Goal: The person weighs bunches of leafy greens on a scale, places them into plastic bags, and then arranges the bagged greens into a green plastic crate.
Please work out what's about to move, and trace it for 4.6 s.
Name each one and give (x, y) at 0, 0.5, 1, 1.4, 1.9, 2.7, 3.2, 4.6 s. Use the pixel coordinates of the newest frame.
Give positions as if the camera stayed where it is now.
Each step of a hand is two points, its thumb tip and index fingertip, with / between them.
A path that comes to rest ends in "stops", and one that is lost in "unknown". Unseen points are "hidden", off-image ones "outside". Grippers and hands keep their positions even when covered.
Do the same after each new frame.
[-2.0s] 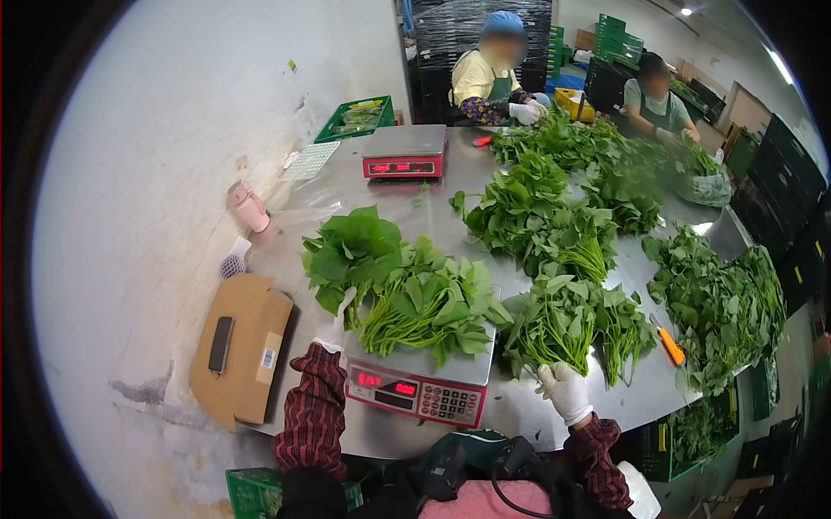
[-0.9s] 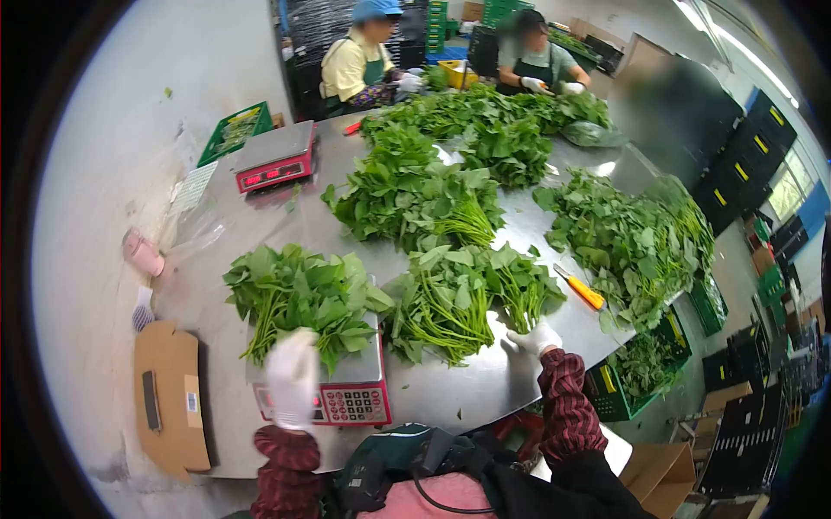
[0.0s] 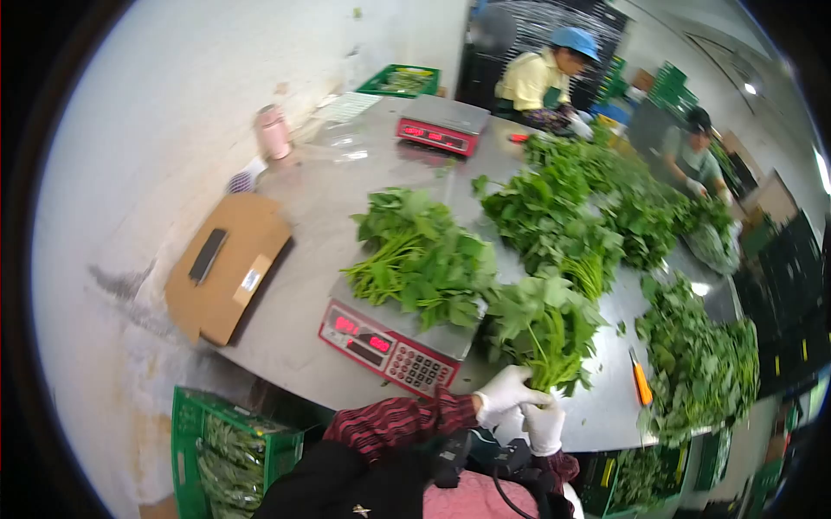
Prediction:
small bunch of leafy greens: (552, 331) (576, 349) (582, 333) (419, 203) (417, 231) hidden hidden hidden
handful of leafy greens: hidden hidden (688, 380) (605, 377) (603, 377) (639, 356) (490, 211) (403, 225)
left hand: (549, 398)/(551, 385) (553, 397)/(561, 385) (543, 372)/(552, 350) (368, 247)/(388, 212) (371, 270)/(384, 241) (537, 391)/(550, 376) (463, 293)/(459, 274) (371, 234)/(357, 226)
right hand: (520, 400)/(525, 393) (542, 408)/(546, 406) (636, 403)/(638, 400) (569, 405)/(572, 416) (569, 398)/(575, 415) (600, 391)/(598, 395) (526, 370)/(534, 371) (581, 374)/(575, 387)

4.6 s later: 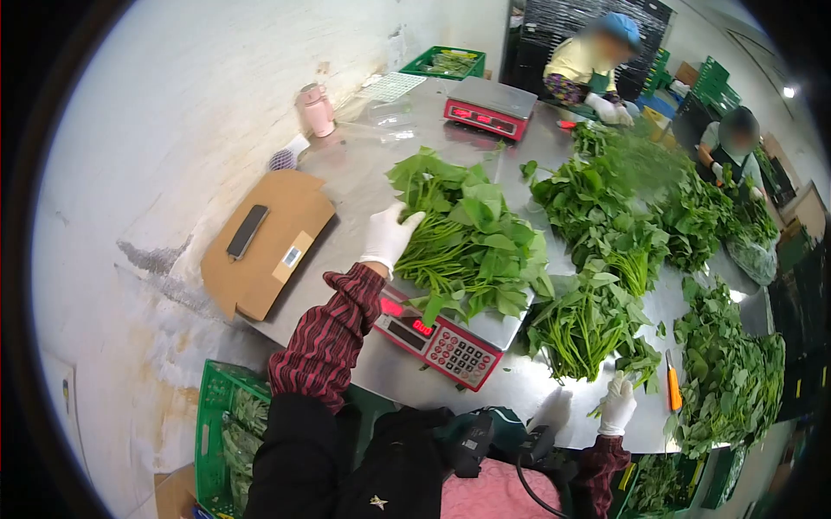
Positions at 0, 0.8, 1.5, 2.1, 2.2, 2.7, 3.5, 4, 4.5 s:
few leafy green sprigs: (636, 363) (642, 377) (564, 218) (480, 168) (480, 181) (468, 218) hidden hidden hidden
clear plastic wrapping sheet: (491, 327) (491, 327) (491, 327) (491, 327) (491, 327) (491, 327) (498, 324) (483, 309) (490, 301)
left hand: (421, 216)/(406, 207) (439, 242)/(439, 223) (520, 301)/(529, 256) (421, 210)/(429, 183) (428, 229)/(443, 212) (413, 260)/(427, 237) (451, 259)/(443, 253) (450, 275)/(453, 258) (465, 302)/(460, 265)
right hand: (620, 374)/(612, 387) (616, 394)/(611, 401) (501, 302)/(509, 289) (510, 291)/(517, 315) (511, 295)/(518, 319) (515, 328)/(530, 339) (534, 314)/(534, 310) (513, 305)/(513, 300) (538, 286)/(557, 295)

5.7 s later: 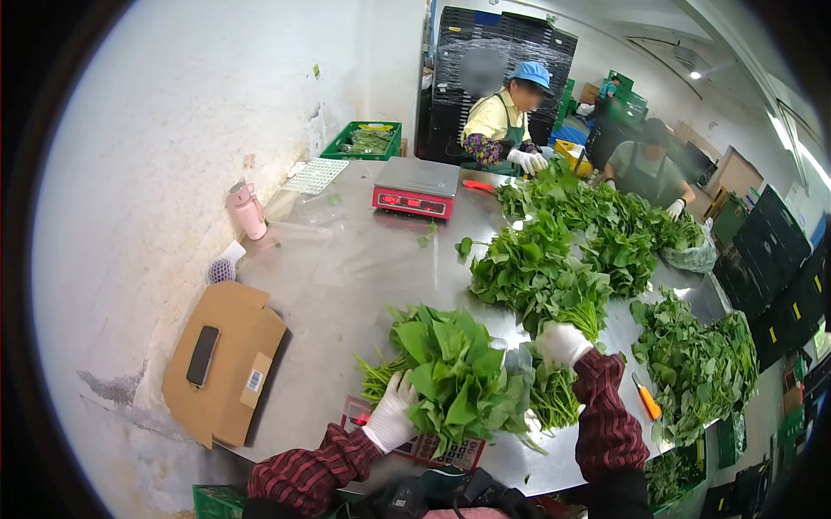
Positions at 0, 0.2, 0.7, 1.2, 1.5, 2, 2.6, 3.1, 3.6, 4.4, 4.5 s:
large bunch of leafy greens: (448, 376) (450, 372) (437, 344) (458, 361) (469, 364) (472, 373) (455, 390) (456, 382) (459, 388) (414, 377) (426, 369)
clear plastic wrapping sheet: (517, 370) (498, 363) (474, 398) (484, 358) (485, 357) (467, 368) (450, 372) (453, 380) (461, 384) (433, 375) (440, 372)
left hand: (428, 413)/(434, 383) (433, 423)/(441, 389) (425, 390)/(427, 371) (421, 398)/(433, 380) (418, 404)/(433, 389) (416, 401)/(432, 389) (418, 409)/(432, 391) (419, 401)/(430, 377) (420, 396)/(431, 386) (411, 384)/(425, 367) (383, 342)/(394, 323)
right hand: (539, 356)/(540, 351) (445, 314)/(446, 296) (457, 327)/(466, 326) (489, 346)/(497, 346) (494, 340)/(512, 350) (495, 329)/(476, 325) (449, 365)/(441, 359) (467, 379)/(461, 358) (459, 359)/(461, 355) (447, 397)/(446, 370) (452, 398)/(450, 373)

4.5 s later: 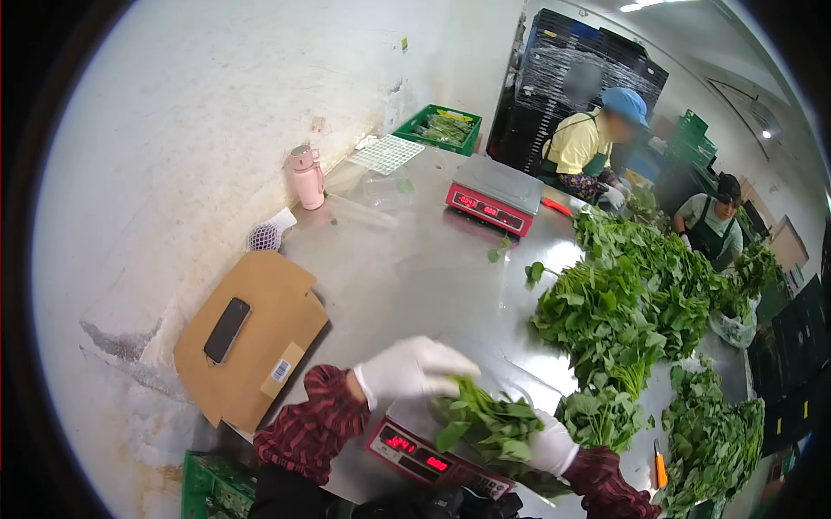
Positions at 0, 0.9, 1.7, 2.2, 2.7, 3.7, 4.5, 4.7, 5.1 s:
large bunch of leafy greens: (496, 428) (628, 419) (622, 483) (606, 498) (550, 508) (609, 439) (569, 433) (508, 427) (415, 463)
clear plastic wrapping sheet: (500, 422) (620, 391) (618, 484) (608, 512) outside (601, 459) (566, 463) (512, 461) (430, 455)
clear plastic bag: hidden (501, 249) (483, 354) (486, 389) (505, 416) (625, 359) (573, 369) (491, 390) (361, 450)
left hand: (455, 389)/(471, 370) (468, 280)/(473, 278) (475, 362)/(476, 356) (486, 428)/(490, 415) (528, 444)/(529, 438) (560, 510)/(572, 501) (496, 507)/(501, 496) (481, 469)/(476, 452) outside
right hand: (504, 451)/(508, 423) (623, 446)/(622, 439) outside/(622, 496) outside/(607, 503) outside (584, 478)/(587, 462) (568, 462)/(570, 443) (520, 436)/(511, 405) (381, 433)/(379, 411)

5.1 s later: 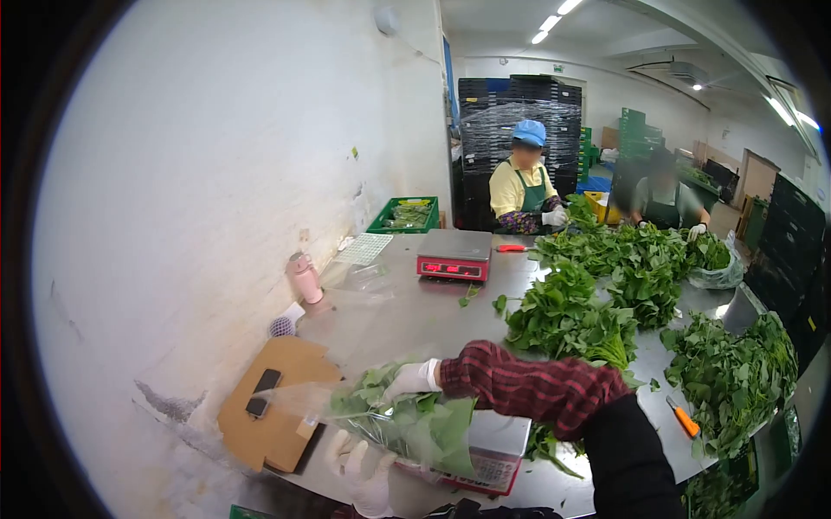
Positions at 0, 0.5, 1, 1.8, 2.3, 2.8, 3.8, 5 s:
large bunch of leafy greens: (403, 415) (336, 414) (285, 429) (340, 425) (329, 435) (305, 431) (318, 437) (456, 405)
clear plastic wrapping sheet: (422, 426) (337, 420) (276, 436) (450, 196) (521, 403) stops
clear plastic bag: (364, 409) (331, 437) (296, 445) (340, 443) (330, 442) (311, 438) (322, 441) (456, 413)
left hand: (396, 453)/(361, 436) (293, 450)/(286, 445) (285, 452)/(250, 420) (306, 440)/(275, 400) (297, 464)/(286, 447) (248, 437)/(242, 434) (209, 349)/(209, 342) (408, 471)/(415, 463)
right hand: (380, 406)/(380, 401) (309, 384)/(327, 391) (273, 430)/(269, 421) (545, 175)/(532, 130) (435, 453)/(417, 423) (340, 399)/(339, 400) (381, 337)/(375, 345) (484, 469)/(496, 486)

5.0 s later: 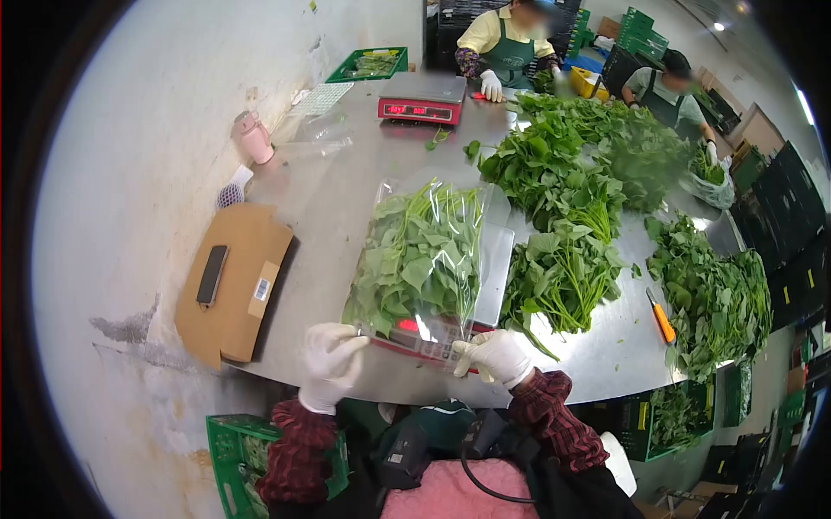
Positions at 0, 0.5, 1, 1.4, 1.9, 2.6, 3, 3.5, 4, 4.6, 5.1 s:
left hand: (361, 349)/(368, 340) (468, 370)/(467, 360) (425, 414)/(422, 410) (472, 368)/(470, 361) (455, 386)/(445, 384) (454, 384)/(456, 374) (347, 488)/(350, 480) (361, 360)/(373, 348) (365, 303)/(369, 314) (408, 350)/(399, 310) (434, 346)/(437, 310)
right hand: (453, 345)/(466, 366) (477, 356)/(472, 360) (483, 354)/(470, 362) (481, 359)/(470, 361) (471, 353)/(464, 372) (462, 349)/(458, 362) (503, 343)/(517, 293) (488, 342)/(467, 323) (495, 305)/(493, 321) (481, 305)/(485, 308) (484, 286)/(484, 283)

